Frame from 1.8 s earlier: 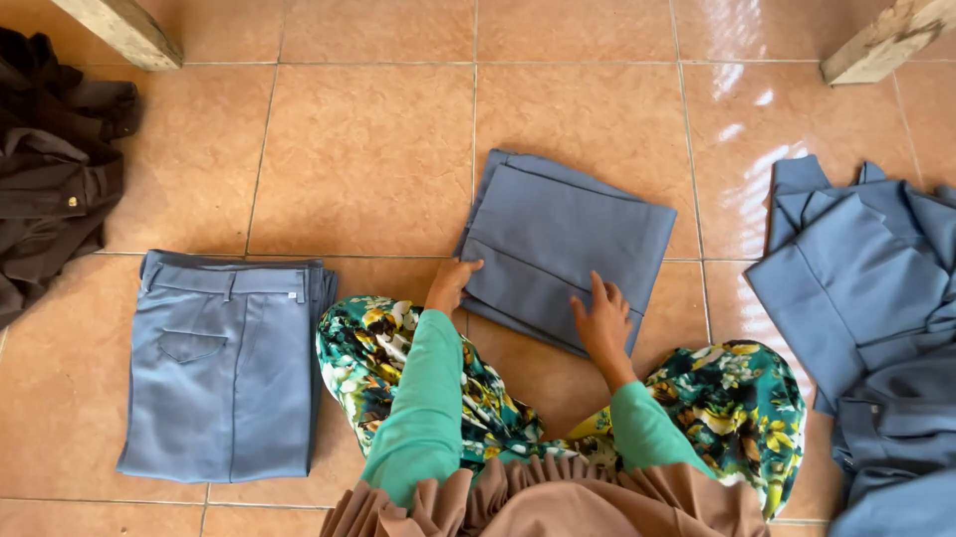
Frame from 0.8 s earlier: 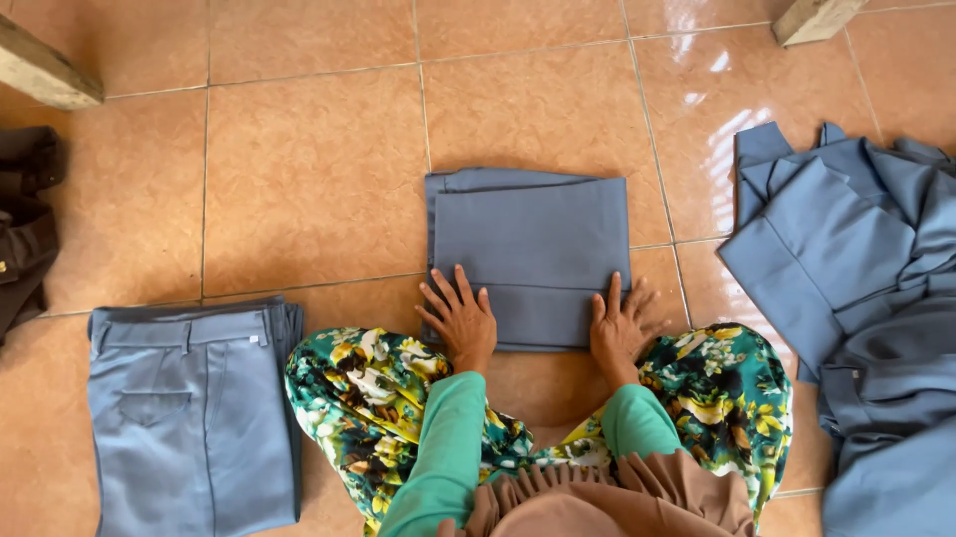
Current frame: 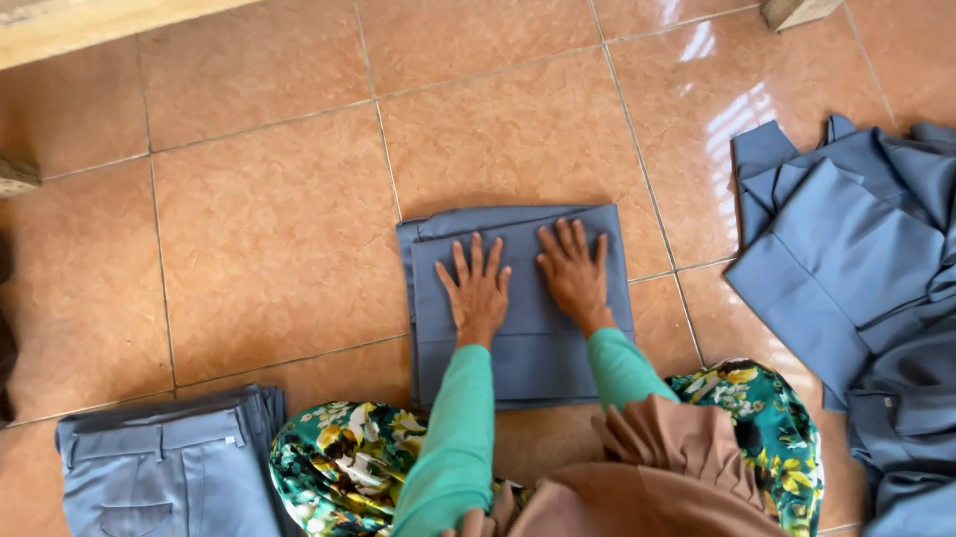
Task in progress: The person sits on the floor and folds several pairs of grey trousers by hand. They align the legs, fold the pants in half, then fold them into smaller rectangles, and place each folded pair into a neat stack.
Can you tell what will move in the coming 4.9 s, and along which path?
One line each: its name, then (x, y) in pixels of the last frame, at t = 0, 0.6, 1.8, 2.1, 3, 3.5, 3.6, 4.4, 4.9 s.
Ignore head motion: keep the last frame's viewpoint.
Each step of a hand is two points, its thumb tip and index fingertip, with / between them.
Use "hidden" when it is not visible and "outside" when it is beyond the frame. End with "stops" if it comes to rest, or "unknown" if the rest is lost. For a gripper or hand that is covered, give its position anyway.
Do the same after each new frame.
folded grey trousers: (517, 306) (517, 306) (517, 306) (517, 306) (532, 310) (448, 352) (432, 355) (503, 296) (505, 304)
left hand: (506, 270)/(494, 241) (504, 270)/(485, 239) (534, 324)/(523, 292) (514, 336)/(496, 306) (472, 356)/(434, 346) (414, 369)/(404, 352) (419, 344)/(391, 330) (444, 345)/(416, 342) (545, 365)/(528, 333)
right hand: (539, 259)/(539, 231) (540, 236)/(541, 212) (547, 317)/(554, 288) (567, 331)/(578, 301) (541, 416)/(551, 340) (542, 389)/(530, 362) (515, 385)/(529, 372) (575, 358)/(580, 331) (587, 282)/(598, 273)

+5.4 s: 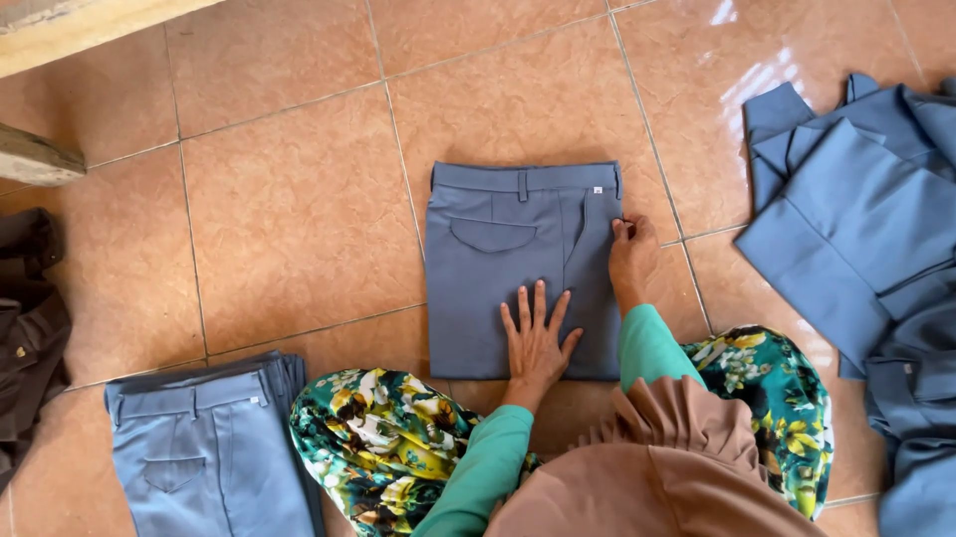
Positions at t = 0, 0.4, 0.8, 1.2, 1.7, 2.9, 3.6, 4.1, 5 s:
folded grey trousers: (524, 272) (524, 272) (528, 276) (535, 271) (531, 276) (223, 490) (212, 489) stops
left hand: (579, 330)/(566, 290) (567, 293)/(562, 258) (470, 288)/(462, 262) (476, 274)/(436, 274) (463, 263)/(444, 267) (165, 503)/(149, 514) (215, 462)/(174, 464) (243, 440)/(203, 441) (384, 321)/(357, 301)
right hand: (617, 219)/(627, 212) (564, 264)/(581, 232) (567, 264)/(584, 234) (593, 263)/(633, 237) (564, 286)/(588, 252) (260, 501)/(290, 433) (223, 441)/(195, 406) (237, 436)/(211, 402) (409, 311)/(419, 268)

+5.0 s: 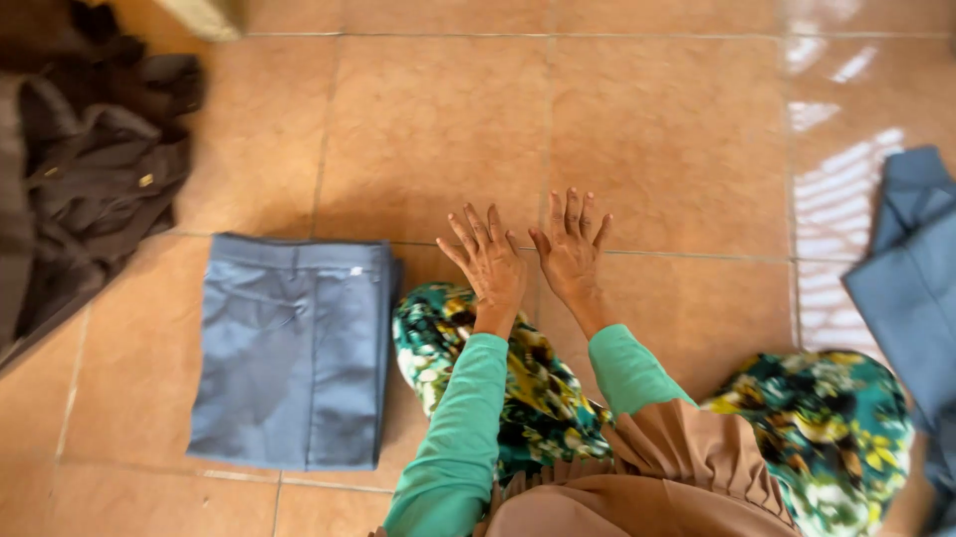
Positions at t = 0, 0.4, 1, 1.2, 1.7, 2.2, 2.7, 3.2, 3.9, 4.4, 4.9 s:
long grey trousers: hidden outside outside outside outside (871, 361) (902, 379) (936, 345) (872, 302) (937, 301) (906, 313)
left hand: (506, 233)/(488, 207) (590, 245)/(579, 216) (876, 339)/(882, 308) (932, 407)/(941, 379) (955, 494)/(924, 436) (741, 225)/(729, 214) (893, 389)/(939, 361) (836, 214)/(837, 212) (829, 206)/(790, 211) outside (860, 264)/(880, 240)
right hand: (529, 232)/(553, 194) (609, 244)/(643, 211) (886, 343)/(943, 342) outside outside outside (936, 431)/outside outside (865, 228)/(880, 222) outside outside

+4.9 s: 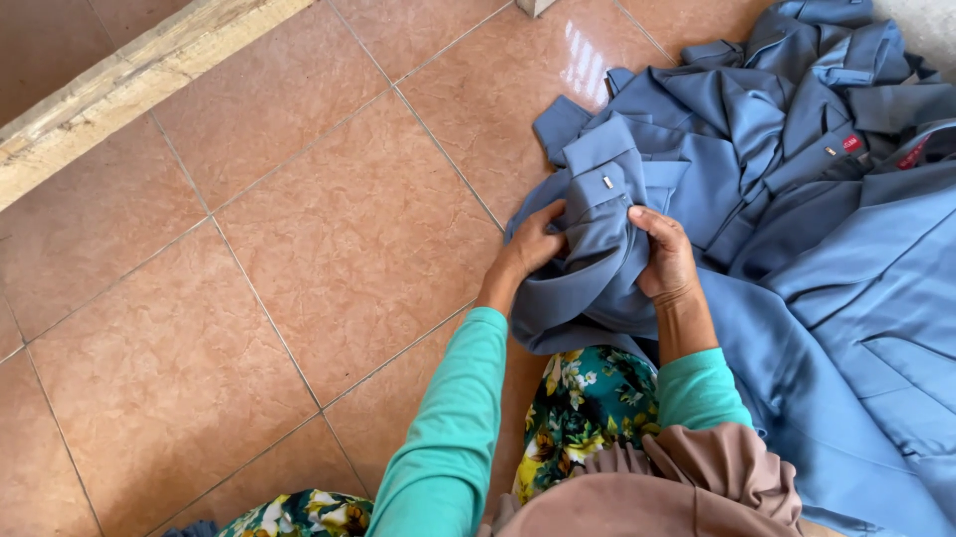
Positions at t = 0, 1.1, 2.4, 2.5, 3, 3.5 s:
long grey trousers: (620, 261) (535, 286) (415, 310) (410, 313) (314, 373) (296, 373)
left hand: (567, 240)/(570, 206) (388, 298)/(385, 306) (345, 368)/(370, 363) (336, 378)/(358, 370) (235, 462)/(273, 448) (297, 377)/(328, 359)
right hand: (629, 214)/(624, 212) (452, 367)/(430, 341) (429, 379)/(430, 379) (435, 378)/(436, 379) (433, 380)/(432, 381) (472, 365)/(475, 360)

